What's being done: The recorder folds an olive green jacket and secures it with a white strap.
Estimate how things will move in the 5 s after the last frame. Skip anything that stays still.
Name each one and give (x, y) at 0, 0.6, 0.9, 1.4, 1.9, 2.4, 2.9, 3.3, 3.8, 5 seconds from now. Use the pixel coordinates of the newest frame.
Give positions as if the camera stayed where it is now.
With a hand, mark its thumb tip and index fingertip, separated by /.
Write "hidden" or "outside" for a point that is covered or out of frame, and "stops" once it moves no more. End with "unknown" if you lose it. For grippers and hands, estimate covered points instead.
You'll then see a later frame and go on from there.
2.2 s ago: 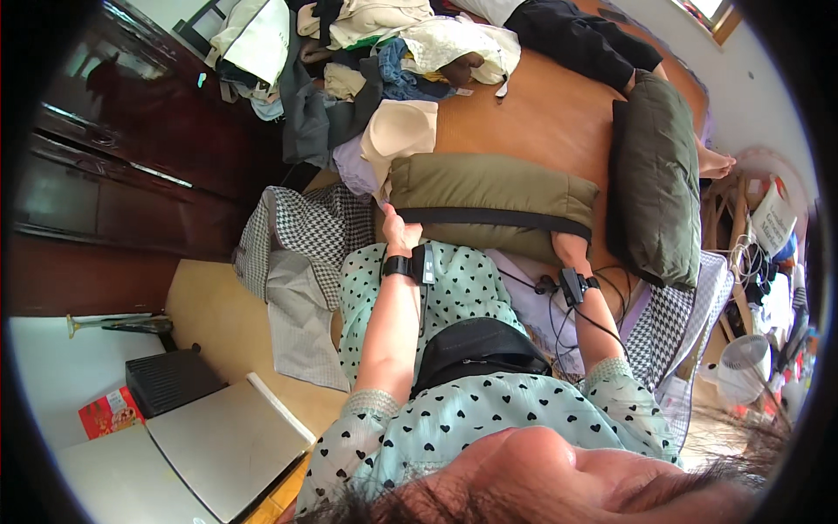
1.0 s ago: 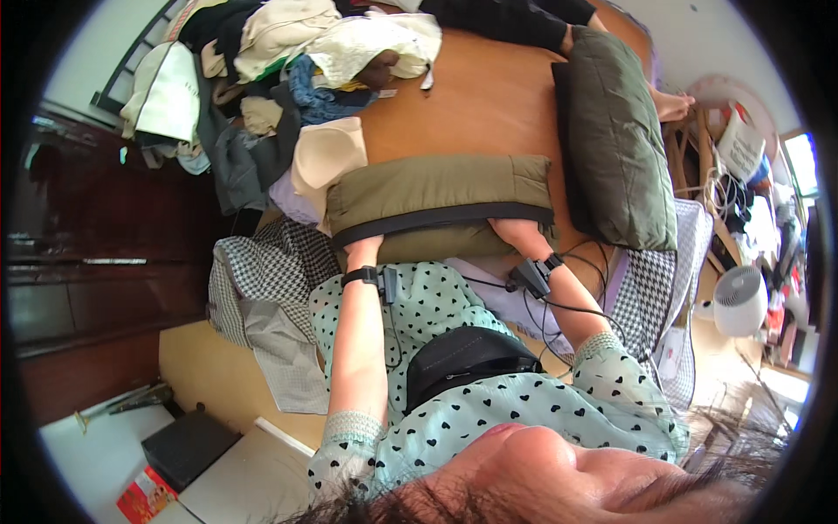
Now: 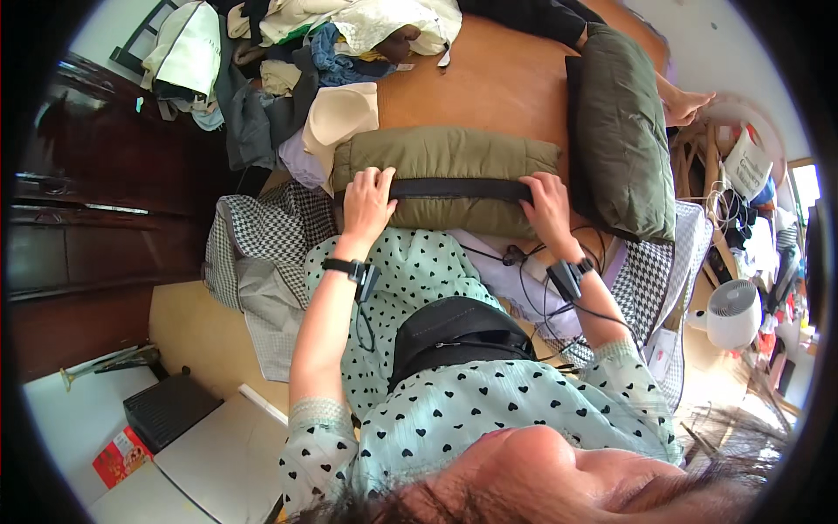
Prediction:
folded olive green jacket: (448, 179) (448, 183) (445, 178) (476, 170) (514, 131) (512, 137) (506, 135) (508, 139) (495, 141) (640, 136)
left hand: (395, 198)/(391, 176) (370, 217)/(379, 196) (363, 226)/(380, 192) (321, 228)/(314, 204) (313, 257)/(311, 244) (312, 267)/(317, 260) (312, 271)/(317, 265) (312, 273)/(317, 269) (307, 276)/(311, 271) (312, 270)/(316, 267)
right hand: (529, 201)/(529, 186) (514, 241)/(512, 208) (518, 226)/(513, 183) (568, 208)/(560, 190) (568, 222)/(576, 194) (557, 182)/(563, 164) (504, 153)/(509, 125) (539, 152)/(550, 157) (519, 156)/(521, 163) (661, 153)/(657, 153)

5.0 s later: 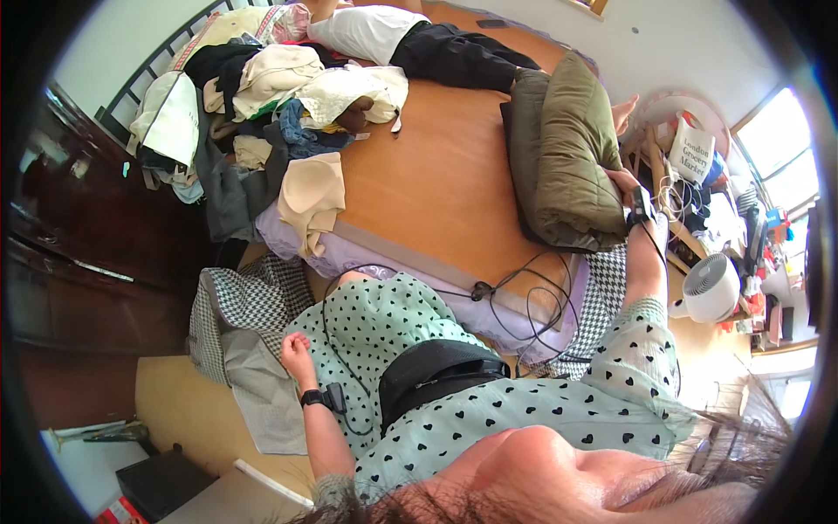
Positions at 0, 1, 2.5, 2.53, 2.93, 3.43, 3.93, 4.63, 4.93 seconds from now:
white strap: (397, 122) (397, 122) (397, 122) (397, 122) (397, 122) (397, 122) (397, 122) (410, 104) (454, 63)
left hand: (295, 337)/(298, 333) (300, 332)/(303, 328) (300, 333)/(304, 329) (299, 334)/(303, 330) (290, 337)/(293, 332) (283, 369)/(285, 363) (391, 185)/(391, 175) (434, 158)/(432, 166) (534, 131)/(527, 139)
right hand: (599, 166)/(596, 168) (589, 154)/(598, 128) (576, 160)/(590, 132) stops

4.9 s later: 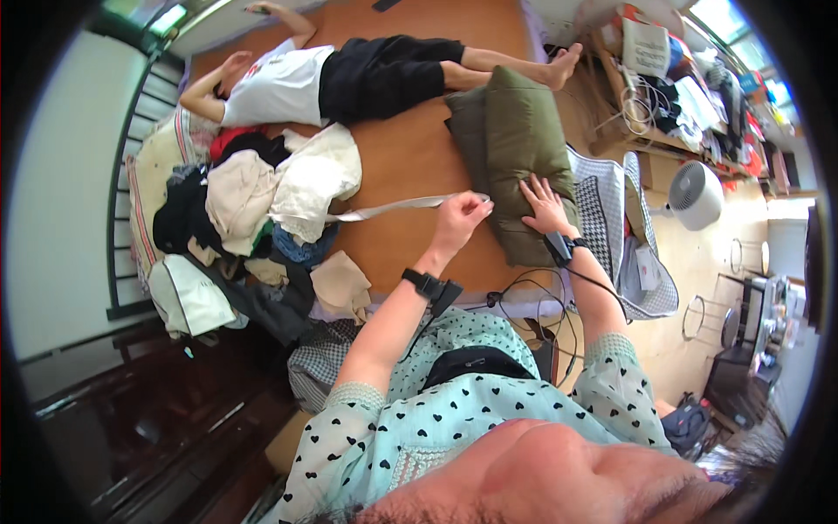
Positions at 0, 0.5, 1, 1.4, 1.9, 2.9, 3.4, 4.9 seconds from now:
white strap: (399, 204) (471, 197) (525, 193) (525, 193) (514, 194) (462, 180) (457, 167) (513, 191)
left hand: (486, 205)/(482, 213) (597, 186)/(593, 208) (471, 193)/(481, 206) (484, 201)/(492, 222) (463, 193)/(468, 191) (368, 166)/(385, 156) (372, 139)/(385, 135) (444, 184)/(456, 179)
right hand: (524, 220)/(523, 180) (511, 205)/(520, 189) (540, 167)/(520, 178) (546, 166)/(523, 182) (549, 176)/(530, 188) (551, 174)/(534, 181) (548, 174)/(532, 184) (565, 169)/(560, 178)

